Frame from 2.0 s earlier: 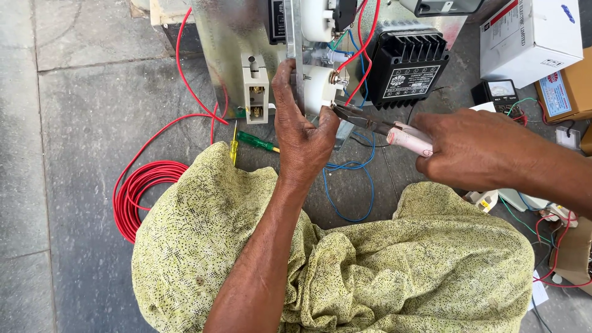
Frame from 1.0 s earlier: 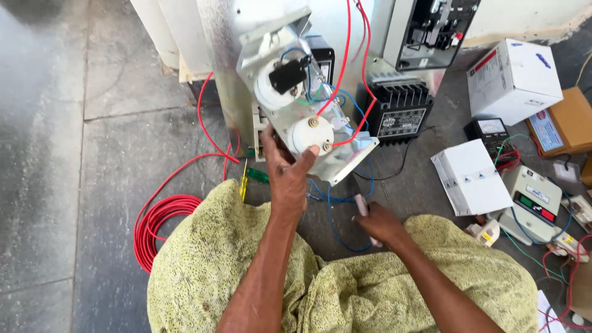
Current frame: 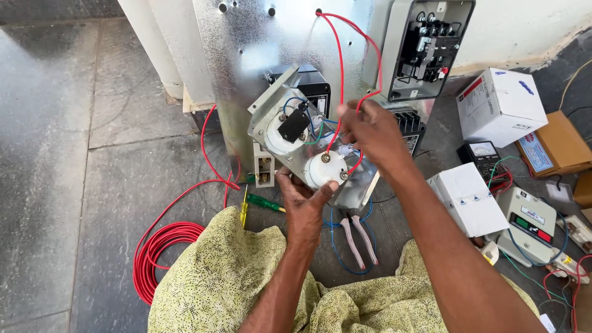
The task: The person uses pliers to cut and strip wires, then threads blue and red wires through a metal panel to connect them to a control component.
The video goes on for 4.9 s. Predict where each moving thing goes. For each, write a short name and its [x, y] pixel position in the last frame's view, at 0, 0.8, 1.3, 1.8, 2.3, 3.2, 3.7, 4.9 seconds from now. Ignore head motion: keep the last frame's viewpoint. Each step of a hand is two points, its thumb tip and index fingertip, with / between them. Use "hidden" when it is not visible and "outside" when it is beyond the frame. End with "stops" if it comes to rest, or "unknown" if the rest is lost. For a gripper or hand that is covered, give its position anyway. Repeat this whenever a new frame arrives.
metal bracket with two round meters: [310, 148] [305, 142] [304, 142] [301, 142] [301, 140] [297, 108] [301, 88] [290, 102]
red meter lead wires: [375, 93] [392, 74] [398, 37] [390, 37] [355, 61] [342, 58] [339, 52] [328, 62]
bunch of blue wires: [333, 224] [333, 224] [333, 224] [333, 224] [333, 224] [333, 224] [333, 224] [355, 97]
left hand: [335, 184]/[300, 160] [311, 166]/[273, 136] [311, 162]/[267, 142] [306, 159]/[262, 145] [306, 159]/[260, 147] [307, 124]/[257, 116] [323, 109]/[263, 99] [280, 122]/[262, 96]
right hand: [339, 115]/[345, 114] [371, 62]/[379, 63] [396, 34]/[398, 13] [405, 32]/[393, 28] [352, 29]/[343, 21] [321, 22]/[335, 7] [323, 36]/[335, 33] [343, 82]/[339, 83]

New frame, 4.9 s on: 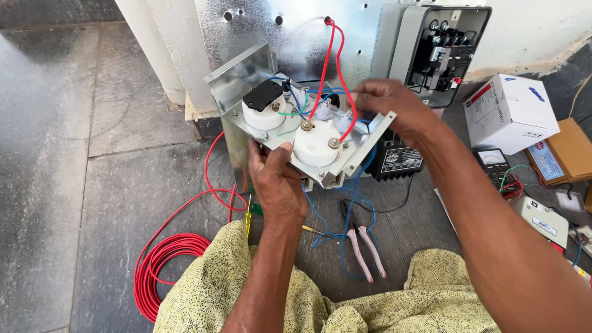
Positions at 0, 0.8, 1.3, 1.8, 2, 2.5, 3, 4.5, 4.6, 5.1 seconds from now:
metal bracket with two round meters: [296, 125] [286, 131] [283, 133] [290, 134] [295, 135] [296, 137] [297, 134] [317, 146] [324, 147] [337, 154]
bunch of blue wires: [363, 116] [412, 104] [396, 133] [428, 140] [477, 128] [403, 166] [373, 185] [400, 89] [376, 82] [344, 78]
left hand: [287, 146]/[267, 118] [273, 153]/[257, 121] [269, 155]/[255, 123] [276, 155]/[259, 125] [278, 156]/[259, 125] [281, 156]/[262, 127] [279, 154]/[261, 125] [314, 176]/[285, 149] [319, 180]/[288, 154] [329, 180]/[331, 171]
right hand: [350, 101]/[345, 101] [404, 94]/[397, 110] [395, 138]/[388, 137] [419, 131]/[410, 139] [462, 102]/[442, 108] [389, 169]/[383, 172] [357, 199]/[361, 177] [392, 89]/[396, 90] [366, 76]/[375, 81] [337, 73]/[338, 79]

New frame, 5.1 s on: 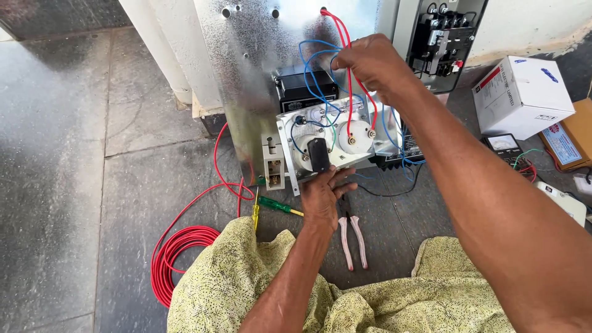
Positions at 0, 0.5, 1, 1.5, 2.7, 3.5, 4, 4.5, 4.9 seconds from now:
metal bracket with two round meters: [335, 139] [346, 162] stops
bunch of blue wires: [335, 60] [339, 66] [342, 67] [338, 69] [348, 67] [347, 81] [358, 84] [362, 76] [341, 87]
left hand: [333, 168]/[335, 160] [367, 182]/[376, 174] [326, 75]/[329, 72] [313, 74]/[318, 77] [350, 79]/[362, 75] [334, 71]/[346, 72] [328, 76]/[338, 82] [336, 85]/[344, 91] [349, 113]/[358, 90]
right hand: [337, 60]/[339, 66] [350, 67]/[343, 78] [350, 69]/[345, 79] [351, 70]/[351, 79] [361, 101]/[347, 90] [359, 114]/[362, 109] [395, 116]/[402, 123] [402, 89]/[397, 77] [352, 53]/[347, 84]

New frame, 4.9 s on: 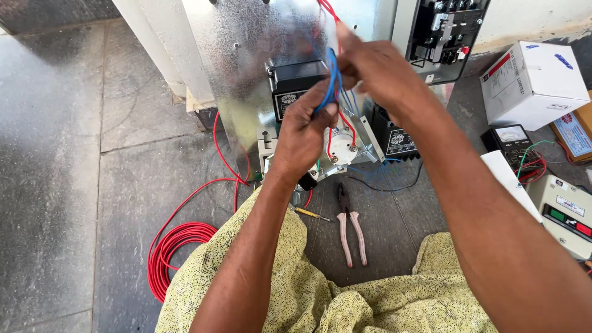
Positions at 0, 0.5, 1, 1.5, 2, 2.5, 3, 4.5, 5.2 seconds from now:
metal bracket with two round meters: [326, 159] [326, 159] [326, 159] [326, 159] [326, 159] [326, 159] [326, 159] [313, 178] [310, 170]
bunch of blue wires: [332, 79] [345, 105] [310, 89] [306, 95] [309, 99] [319, 95] [297, 79] [340, 80] [350, 86]
left hand: [340, 106]/[349, 81] [314, 112]/[336, 109] [309, 83]/[316, 82] [311, 106]/[319, 112] [310, 110]/[318, 115] [302, 105]/[310, 109] [270, 91]/[279, 94] [303, 140]/[308, 133] [298, 141]/[294, 136]
right hand: [342, 42]/[339, 75] [331, 24]/[312, 30] [310, 122]/[315, 132] [389, 160]/[382, 138] [382, 166]/[390, 163] [411, 133]/[409, 133] [394, 105]/[387, 112] [414, 55]/[395, 76] [423, 29]/[423, 40]

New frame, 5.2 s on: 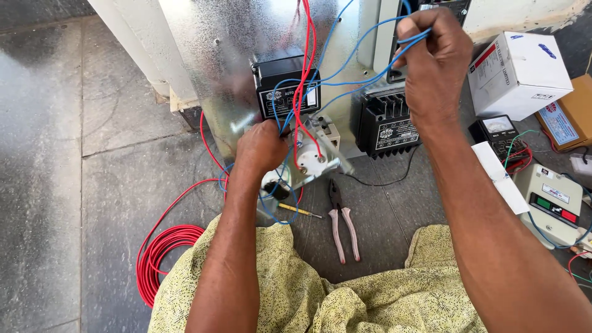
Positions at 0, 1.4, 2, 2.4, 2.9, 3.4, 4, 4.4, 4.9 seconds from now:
metal bracket with two round meters: [296, 168] [248, 181] stops
bunch of blue wires: [333, 81] [296, 118] [238, 119] [172, 126] [237, 151] [221, 144] [273, 129] [299, 113] [272, 121]
left hand: [284, 139]/[280, 134] [303, 132]/[301, 123] [218, 112]/[252, 106] [177, 109]/[205, 107] [236, 106]/[279, 130] [209, 101]/[227, 99] [306, 163]/[305, 166] [280, 132]/[288, 124] [258, 105]/[256, 102]
right hand: [403, 21]/[403, 33] [310, 35]/[277, 80] [245, 127]/[244, 120] [261, 103]/[271, 70] [262, 51]/[255, 53] [272, 168]/[268, 166] [270, 100]/[264, 117] [286, 85]/[278, 101] [278, 128]/[279, 143]

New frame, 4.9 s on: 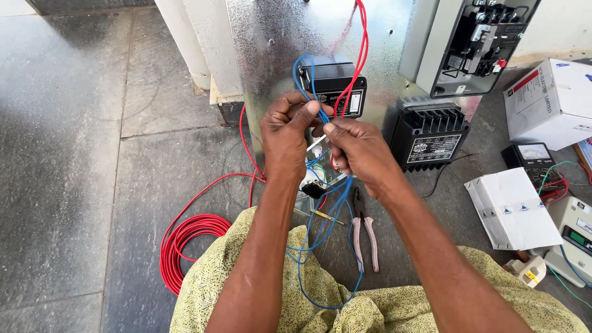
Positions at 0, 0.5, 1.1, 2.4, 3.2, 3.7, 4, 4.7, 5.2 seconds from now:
bunch of blue wires: [325, 120] [333, 122] [333, 148] [330, 132] [346, 102] [332, 88] [332, 88] [330, 91] [321, 75]
left hand: [315, 104]/[312, 100] [318, 102]/[318, 110] [292, 93]/[293, 106] [317, 104]/[322, 107] [342, 118]/[347, 97] [327, 100]/[340, 93] [325, 97]/[338, 92] [335, 98]/[339, 92] [321, 72]/[329, 67]
right hand: [330, 128]/[327, 143] [337, 129]/[331, 147] [339, 154]/[338, 170] [334, 136]/[329, 155] [336, 32]/[323, 41] [326, 18]/[318, 9] [327, 13]/[322, 2] [313, 2]/[320, 18] outside

